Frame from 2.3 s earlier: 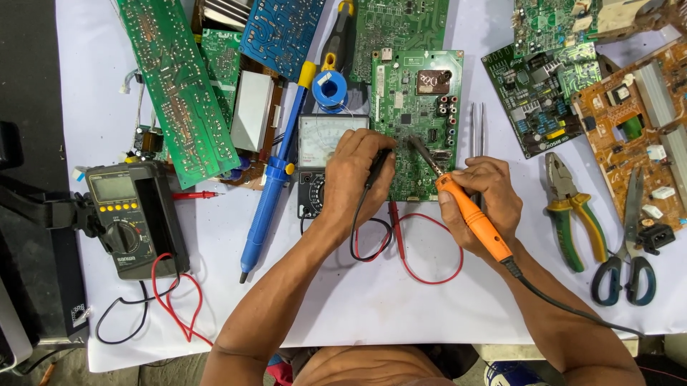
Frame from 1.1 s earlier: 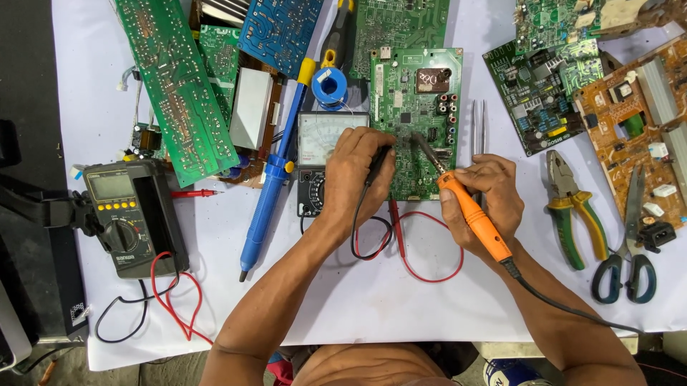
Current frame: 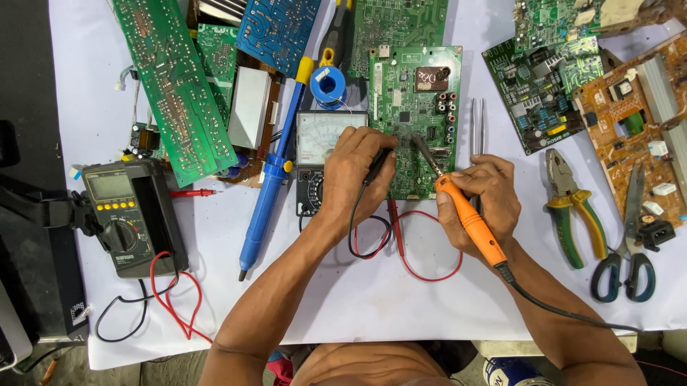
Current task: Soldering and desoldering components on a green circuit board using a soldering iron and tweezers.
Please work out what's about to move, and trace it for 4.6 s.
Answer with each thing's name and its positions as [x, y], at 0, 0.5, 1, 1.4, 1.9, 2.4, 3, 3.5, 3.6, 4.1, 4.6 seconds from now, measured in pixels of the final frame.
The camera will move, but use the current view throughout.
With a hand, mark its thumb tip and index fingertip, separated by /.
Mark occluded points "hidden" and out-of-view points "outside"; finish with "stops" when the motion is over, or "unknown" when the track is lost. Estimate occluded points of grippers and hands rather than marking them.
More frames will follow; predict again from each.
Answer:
orange-handled soldering iron: [460, 209] [475, 211] [470, 208] [459, 225] [450, 220] [450, 208] [451, 216] [450, 219] stops
black multimeter probe: [376, 167] [376, 174] [379, 174] [388, 181] [393, 161] stops
left hand: [391, 150]/[396, 145] [396, 157]/[401, 153] [398, 157]/[401, 154] [407, 165]/[406, 159] [418, 144]/[419, 140] [413, 140]/[417, 134] [418, 138]/[419, 134] [413, 135]/[416, 131] [416, 138]/[419, 137] [418, 142]/[420, 138] [415, 138]/[420, 135]
right hand: [442, 192]/[451, 182] [454, 194]/[461, 181] [451, 194]/[459, 180] [440, 211]/[452, 193] [431, 200]/[448, 187] [433, 190]/[450, 178] [436, 197]/[453, 186] [437, 198]/[452, 188] [435, 198]/[450, 189] stops

